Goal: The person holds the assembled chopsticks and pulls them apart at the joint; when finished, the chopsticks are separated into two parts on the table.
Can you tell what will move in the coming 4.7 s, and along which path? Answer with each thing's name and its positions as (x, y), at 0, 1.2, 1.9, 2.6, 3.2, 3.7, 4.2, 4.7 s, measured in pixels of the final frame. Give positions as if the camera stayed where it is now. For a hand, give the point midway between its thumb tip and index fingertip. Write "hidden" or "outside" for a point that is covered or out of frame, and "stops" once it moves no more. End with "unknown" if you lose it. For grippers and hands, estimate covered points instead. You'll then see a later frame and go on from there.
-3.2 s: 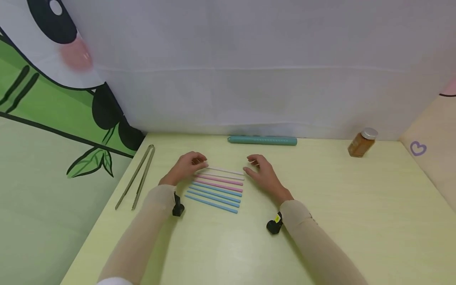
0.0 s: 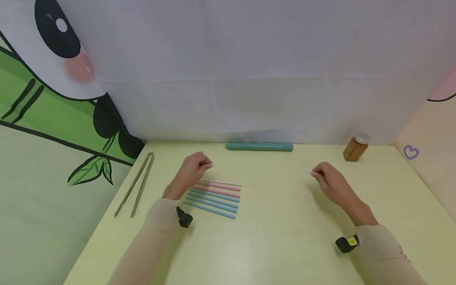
white chopstick tip half: hidden (276, 169) (285, 168) (287, 168) (280, 170) stops
right hand: (300, 172) (297, 168) (296, 168) (296, 168) (296, 167) (294, 160) (269, 161) (240, 174)

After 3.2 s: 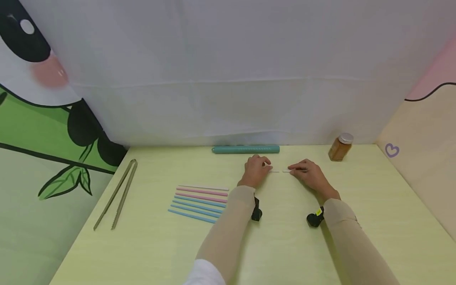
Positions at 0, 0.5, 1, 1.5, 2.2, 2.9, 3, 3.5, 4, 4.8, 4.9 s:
white chopstick tip half: (191, 187) (191, 187) (191, 187) (191, 187) (191, 187) (202, 180) (206, 179) (215, 177) (217, 174) stops
white chopstick handle half: (216, 189) (216, 189) (216, 189) (216, 189) (216, 189) (223, 180) (224, 179) (231, 176) (234, 173) (238, 171) (238, 171)
left hand: (264, 165) (237, 153) (200, 152) (181, 170) (182, 184) (198, 179) (202, 179) (212, 177) (213, 173) (217, 172) (217, 171)
right hand: (283, 169) (280, 162) (256, 164) (227, 178) (219, 189) (217, 180) (217, 180) (221, 178) (225, 174) (229, 172) (230, 172)

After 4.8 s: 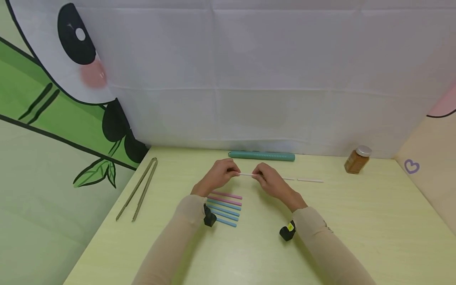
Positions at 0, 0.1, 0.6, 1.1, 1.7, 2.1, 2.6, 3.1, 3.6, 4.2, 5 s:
white chopstick tip half: (238, 173) (238, 173) (196, 167) (230, 169) (273, 183) (280, 183) (284, 183) (284, 183) (285, 183) (280, 183) (280, 183)
white chopstick handle half: (254, 175) (254, 175) (303, 168) (320, 183) (310, 185) stops
left hand: (234, 174) (234, 174) (191, 168) (226, 170) (266, 182) (273, 182) (277, 181) (277, 181) (278, 181) (273, 169) (207, 170)
right hand: (246, 175) (247, 175) (297, 169) (307, 181) (304, 185) (304, 185) (303, 184) (303, 184) (303, 183) (303, 179) (265, 180)

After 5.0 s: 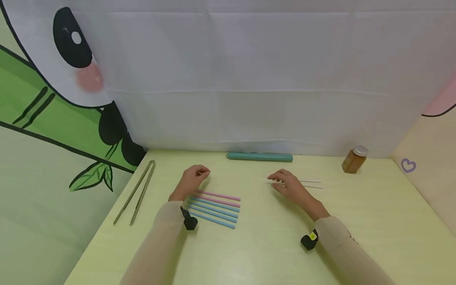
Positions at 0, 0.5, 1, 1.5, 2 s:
pink chopstick tip half: (204, 193) (204, 193) (199, 193) (208, 189) (222, 188)
pink chopstick handle half: (228, 197) (228, 197) (224, 196) (232, 189) (242, 190)
left hand: (204, 172) (199, 189) (197, 192) (209, 189) (224, 189)
right hand: (263, 182) (232, 193) (226, 197) (227, 189) (231, 190)

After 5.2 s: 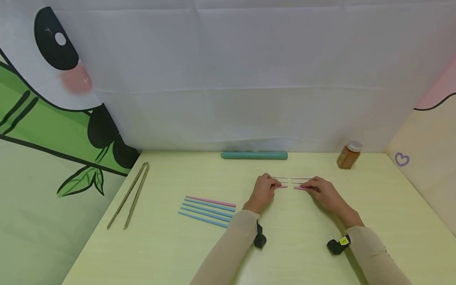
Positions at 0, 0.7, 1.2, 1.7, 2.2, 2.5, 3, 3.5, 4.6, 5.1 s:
pink chopstick tip half: (198, 199) (198, 199) (198, 199) (198, 199) (198, 199) (202, 196) (205, 193) (220, 190) (226, 186) (229, 184)
pink chopstick handle half: (223, 203) (223, 203) (223, 203) (223, 203) (223, 203) (221, 198) (226, 192) (232, 189) (239, 185) (243, 182)
left hand: (272, 185) (272, 185) (251, 164) (199, 176) (193, 192) (196, 195) (197, 193) (215, 192) (222, 187) (225, 185)
right hand: (296, 188) (296, 187) (287, 178) (260, 183) (230, 196) (227, 200) (227, 195) (226, 192) (232, 189) (237, 187)

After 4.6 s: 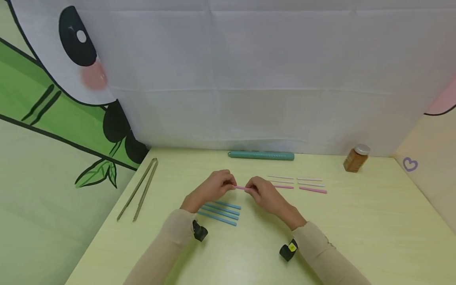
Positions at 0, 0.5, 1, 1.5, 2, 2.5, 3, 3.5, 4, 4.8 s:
pink chopstick tip half: (234, 187) (237, 185) (239, 184) (226, 180) (214, 176) (275, 188) (283, 191) stops
pink chopstick handle half: (248, 188) (252, 187) (255, 186) (301, 180) (320, 188) (314, 194) stops
right hand: (239, 190) (244, 188) (247, 188) (291, 180) (311, 188) (306, 193) stops

